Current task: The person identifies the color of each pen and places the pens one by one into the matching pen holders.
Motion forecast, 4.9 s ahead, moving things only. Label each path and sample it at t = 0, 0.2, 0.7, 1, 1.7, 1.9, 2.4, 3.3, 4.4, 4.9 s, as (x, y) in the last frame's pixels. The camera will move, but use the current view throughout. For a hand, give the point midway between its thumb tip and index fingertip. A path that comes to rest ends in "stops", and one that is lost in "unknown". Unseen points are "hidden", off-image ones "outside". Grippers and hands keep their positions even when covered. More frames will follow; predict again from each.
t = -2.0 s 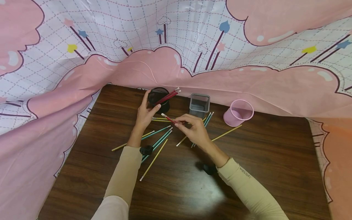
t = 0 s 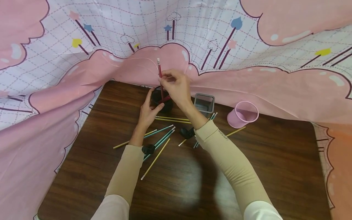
red pencil: (161, 82) (161, 85) (170, 96) stops
left hand: (162, 97) (162, 96) (162, 96) (162, 96) (160, 96) (159, 97) (155, 99) (145, 107) (141, 116) (144, 118)
right hand: (163, 78) (164, 80) (175, 83) (182, 86) (192, 93) (200, 95) (210, 95) (218, 97) (212, 103) (212, 103)

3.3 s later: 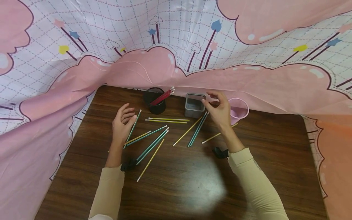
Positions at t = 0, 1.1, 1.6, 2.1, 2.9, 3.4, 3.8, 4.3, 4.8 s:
teal pencil: (133, 129) (133, 129) (133, 129) (133, 128) (132, 129) (131, 128) (130, 126) (128, 122) (129, 118)
left hand: (136, 109) (133, 119) (137, 121) (140, 121) (140, 120) (138, 119) (137, 117) (133, 113) (134, 109)
right hand: (207, 97) (203, 103) stops

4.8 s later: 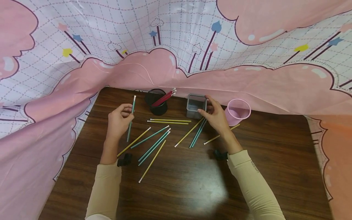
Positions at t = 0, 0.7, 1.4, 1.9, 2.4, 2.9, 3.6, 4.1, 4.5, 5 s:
teal pencil: (131, 119) (139, 114) (150, 110) (162, 107) (169, 105) (173, 103) (184, 93) (188, 88) (192, 88) (194, 98)
left hand: (135, 110) (142, 104) (152, 97) (164, 93) (171, 92) (176, 91) (186, 83) (190, 80) (193, 82) (196, 84)

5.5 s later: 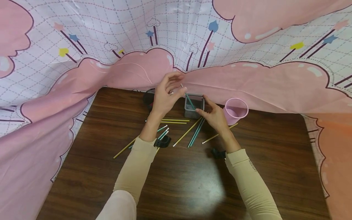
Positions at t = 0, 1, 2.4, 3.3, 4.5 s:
teal pencil: (161, 129) (161, 129) (161, 129) (161, 129) (148, 137)
left hand: (185, 82) (170, 113) (152, 126) (156, 132) (156, 133)

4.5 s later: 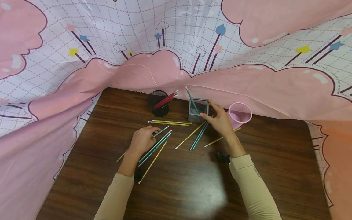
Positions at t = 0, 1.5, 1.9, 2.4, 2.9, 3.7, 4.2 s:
teal pencil: (153, 137) (167, 121) (175, 116) (179, 114) (190, 104) (198, 92) (206, 103)
left hand: (159, 134) (176, 117) (183, 111) (188, 106) (196, 97) (202, 84) (204, 88)

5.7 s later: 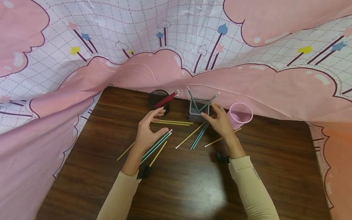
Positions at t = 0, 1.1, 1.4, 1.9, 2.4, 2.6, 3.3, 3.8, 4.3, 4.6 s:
teal pencil: (156, 145) (156, 145) (156, 145) (156, 145) (153, 147) (155, 147) (153, 142) (181, 118) (190, 112) (196, 105)
left hand: (170, 117) (149, 142) (146, 145) (148, 151) (149, 152) (149, 150) (150, 140) (171, 119) (178, 112) (184, 107)

